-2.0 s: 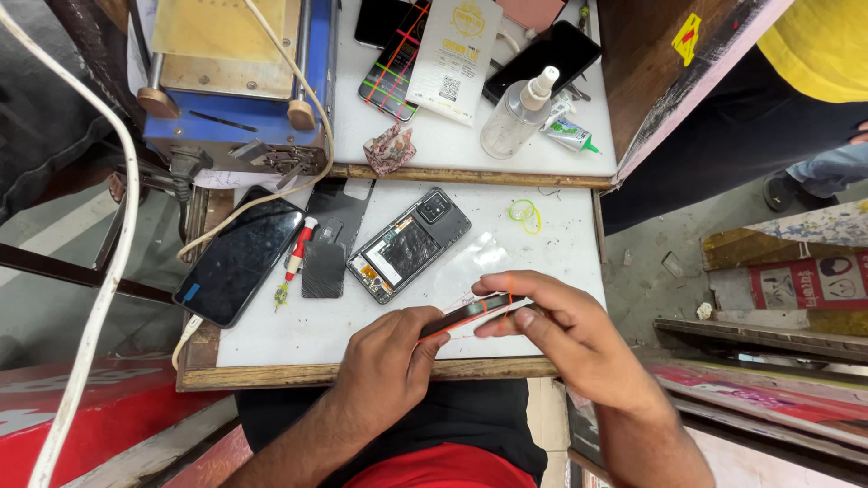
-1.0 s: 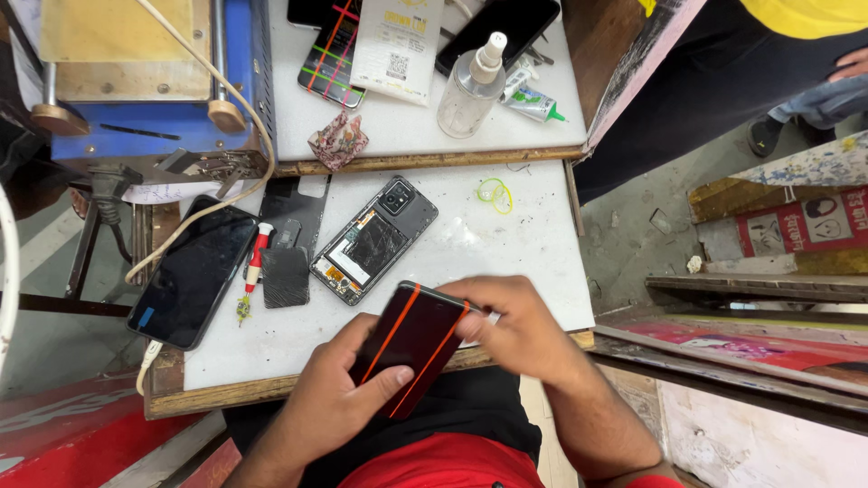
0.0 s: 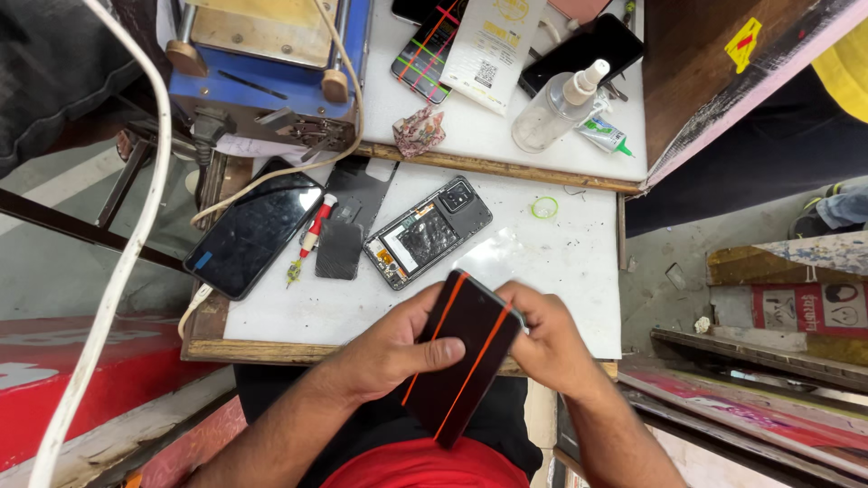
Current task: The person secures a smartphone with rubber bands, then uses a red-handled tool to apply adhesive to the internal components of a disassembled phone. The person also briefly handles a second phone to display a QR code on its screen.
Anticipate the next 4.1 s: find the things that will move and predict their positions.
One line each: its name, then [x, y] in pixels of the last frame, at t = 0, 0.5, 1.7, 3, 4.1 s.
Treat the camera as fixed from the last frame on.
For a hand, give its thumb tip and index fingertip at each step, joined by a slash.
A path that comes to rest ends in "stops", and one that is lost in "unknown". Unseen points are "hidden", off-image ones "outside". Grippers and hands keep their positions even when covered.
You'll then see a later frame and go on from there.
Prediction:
dark smartphone with orange bands: [461, 355] [405, 298] [466, 275] [441, 311] [438, 300]
yellow rubber band: [517, 243] [463, 277] [467, 271] [470, 259] [461, 254]
left hand: [459, 346]/[482, 302] [405, 297]/[410, 253] [457, 290]/[467, 264] [426, 316]/[439, 286] [424, 312]/[427, 280]
right hand: [493, 314]/[492, 317] [644, 300]/[620, 328] [494, 337]/[502, 316] [504, 301]/[502, 251] [546, 220]/[551, 214]

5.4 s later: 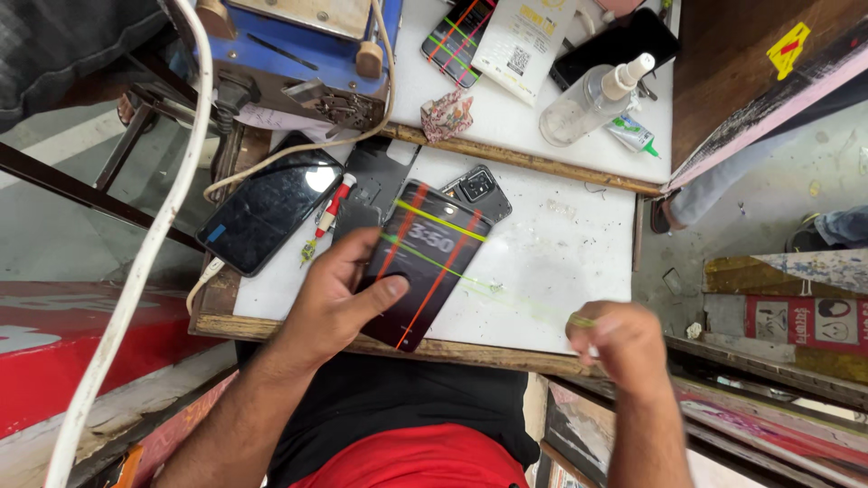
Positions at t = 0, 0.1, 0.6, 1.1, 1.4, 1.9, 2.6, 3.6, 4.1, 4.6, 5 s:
dark smartphone with orange bands: [420, 266] [423, 266] [466, 289] [503, 332] [473, 296] [472, 290] [474, 289] [447, 281] [440, 267] stops
yellow rubber band: [441, 221] [440, 228] [505, 281] [551, 340] [521, 285] [497, 231] [506, 236] [491, 240] [480, 220] [479, 225] [490, 226]
green rubber band: [468, 281] [475, 275] [470, 285] [507, 330] [479, 298] [480, 273] [484, 278] [464, 271] [453, 257] stops
clear spray bottle: [589, 104] [589, 104] [589, 104] [589, 104] [589, 104] [589, 104] [589, 104] [589, 104] [581, 101] outside outside
left hand: [404, 284]/[410, 244] [406, 286]/[409, 243] [439, 309]/[457, 285] [470, 341]/[494, 325] [448, 322]/[467, 292] [454, 304]/[431, 245] [462, 301]/[439, 250] [411, 306]/[413, 273] [404, 298]/[408, 268] [406, 304]/[408, 271] [409, 303]/[411, 271]
right hand: [606, 313]/[572, 312] [645, 273]/[632, 287] [498, 390]/[496, 356] [657, 281]/[550, 247] [480, 360]/[482, 333] [528, 300]/[538, 284] [526, 304]/[548, 272] [652, 173]/[634, 177] [573, 122]/[606, 59] outside outside

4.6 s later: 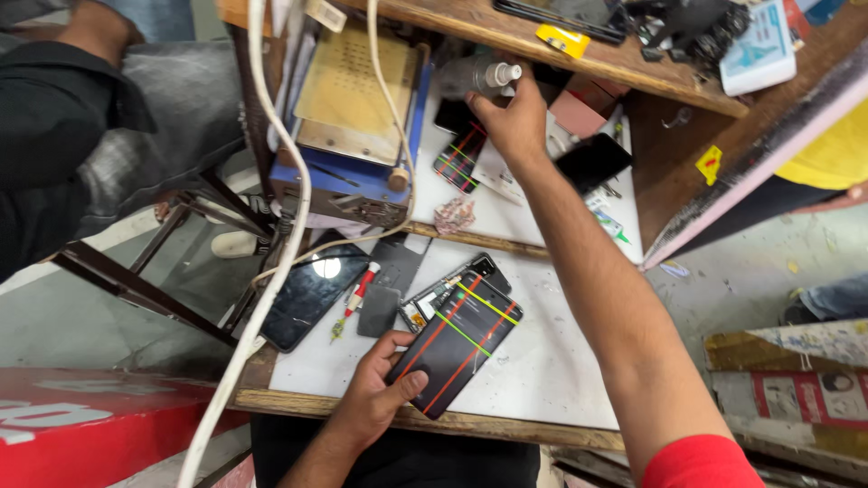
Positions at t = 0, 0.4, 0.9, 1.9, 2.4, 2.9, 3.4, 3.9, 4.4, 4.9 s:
dark smartphone with orange bands: [453, 344] [457, 345] [460, 347] [453, 339] [451, 342] [460, 345] [478, 349] [501, 413] [456, 321] [484, 343]
yellow rubber band: [486, 302] [495, 303] [494, 305] [486, 298] [482, 299] [484, 300] [493, 302] [554, 395] [480, 295] [541, 325]
green rubber band: [462, 333] [470, 334] [470, 336] [464, 328] [460, 332] [466, 336] [480, 339] [514, 410] [458, 324] [508, 336]
clear spray bottle: [472, 77] [456, 59] [450, 63] [450, 63] [450, 63] [450, 63] hidden hidden hidden hidden
green rubber band: hidden hidden hidden hidden hidden [537, 324] [563, 329] [595, 336] [448, 349] [470, 389]
left hand: [425, 375]/[424, 345] [427, 373]/[427, 346] [426, 373]/[427, 347] [424, 369]/[423, 341] [418, 372]/[420, 344] [435, 382]/[442, 344] [458, 384]/[463, 344] [457, 430]/[474, 399] [431, 355]/[429, 322] [457, 362]/[463, 341]
right hand: [460, 85]/[494, 50] [435, 57]/[452, 12] [554, 60]/[572, 25] [556, 69]/[564, 33] [598, 200]/[601, 192] [538, 320]/[540, 313] [493, 367]/[501, 361] [631, 345]/[582, 313] [643, 340]/[598, 330] outside/[478, 450]

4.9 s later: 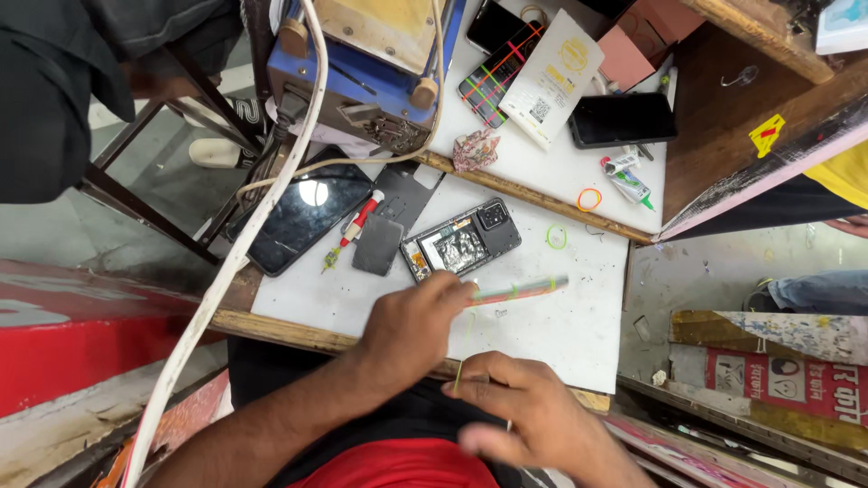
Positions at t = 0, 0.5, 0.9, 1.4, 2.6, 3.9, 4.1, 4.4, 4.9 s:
dark smartphone with orange bands: [488, 294] [525, 326] [503, 295] [469, 248] [495, 255] [498, 271] stops
yellow rubber band: [553, 283] [580, 338] [565, 285] [491, 197] [534, 214] [524, 224] [524, 224] [524, 223] [518, 218]
green rubber band: [515, 290] [529, 326] [525, 293] [471, 240] [499, 251] [499, 269] stops
green rubber band: [468, 339] [491, 317] [487, 295] [492, 292] [477, 274] [485, 292] [487, 293] [486, 294] [481, 300]
left hand: [456, 309]/[466, 289] [459, 319]/[481, 308] [458, 316]/[478, 288] [439, 289]/[447, 262] [460, 299]/[453, 255] [471, 313]/[448, 279] [469, 314]/[446, 276] [467, 316]/[441, 280] [433, 304]/[431, 287]
right hand: [478, 445]/[469, 400] [647, 311]/[573, 268] [482, 391]/[485, 373] [599, 332]/[580, 354] [501, 333]/[509, 301] [538, 313]/[527, 296] [554, 312]/[541, 289] [555, 313]/[543, 290] [551, 327]/[533, 308]

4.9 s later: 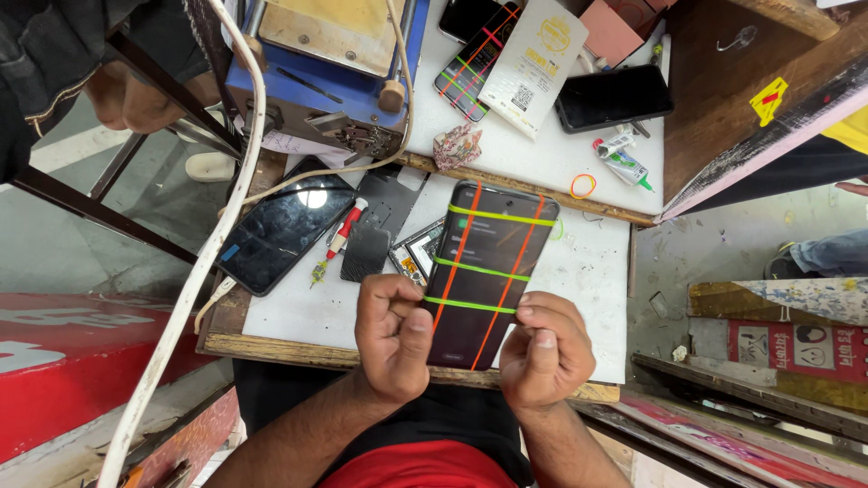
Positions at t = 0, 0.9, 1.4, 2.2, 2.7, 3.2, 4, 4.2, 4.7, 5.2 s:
dark smartphone with orange bands: [486, 275] [488, 282] [484, 301] [490, 330] [487, 324] [492, 313] [487, 338] [477, 337] [478, 333] [480, 321]
yellow rubber band: [503, 217] [514, 227] [509, 249] [521, 268] [513, 263] [516, 256] [496, 284] [481, 285] [486, 282] [489, 274]
green rubber band: [483, 270] [489, 277] [486, 293] [495, 313] [493, 303] [495, 297] [488, 325] [477, 325] [478, 322] [479, 313]
green rubber band: [471, 305] [466, 324] [469, 339] [476, 365] [478, 357] [486, 344] [481, 370] [471, 369] [471, 363] [477, 352]
left hand: [420, 315]/[418, 296] [397, 323]/[417, 312] [436, 319]/[435, 284] [459, 327]/[465, 272] [454, 326]/[456, 271] [469, 331]/[461, 274] [461, 322]/[467, 302] [436, 298]/[456, 264] [446, 301]/[454, 258] [465, 342]/[442, 256]
right hand: [546, 328]/[526, 309] [535, 347]/[515, 335] [523, 327]/[497, 292] [534, 328]/[559, 298] [539, 318]/[551, 294] [533, 305]/[541, 278] [510, 322]/[526, 262] [499, 324]/[515, 269] [501, 324]/[524, 278] [504, 319]/[532, 280]

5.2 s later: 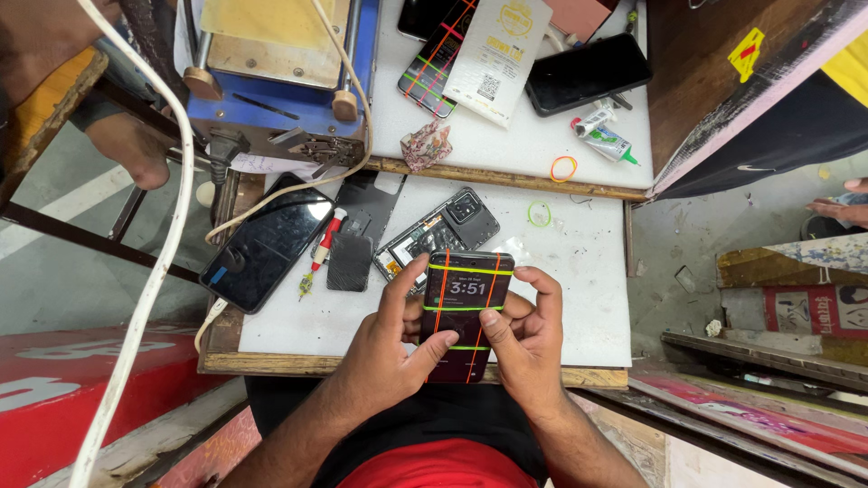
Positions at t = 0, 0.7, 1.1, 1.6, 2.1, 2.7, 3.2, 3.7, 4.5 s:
dark smartphone with orange bands: [465, 317] [470, 306] [464, 320] [469, 325] [475, 301] [491, 288] [492, 292] [497, 290] [466, 143]
yellow rubber band: [469, 270] [485, 260] [483, 250] [490, 263] [507, 259] [543, 237] [541, 237] [540, 234] [499, 47]
green rubber band: [462, 309] [471, 297] [468, 294] [474, 306] [484, 294] [511, 272] [508, 271] [511, 273] [475, 114]
green rubber band: [464, 348] [458, 339] [452, 348] [456, 357] [455, 332] [475, 317] [468, 314] [476, 318] [454, 174]
left hand: [452, 340]/[420, 256] [458, 343]/[423, 254] [437, 351]/[460, 291] [445, 359]/[461, 292] [447, 349]/[444, 276] [451, 356]/[443, 295] [424, 330]/[446, 291] [443, 345]/[452, 295] [431, 221]/[415, 165]
right hand: [489, 313]/[514, 271] [497, 304]/[528, 258] [513, 303]/[526, 240] [508, 334]/[524, 252] [525, 312]/[528, 255] [538, 293]/[538, 241] [524, 312]/[570, 237] [537, 310]/[561, 244] [490, 284]/[485, 280]

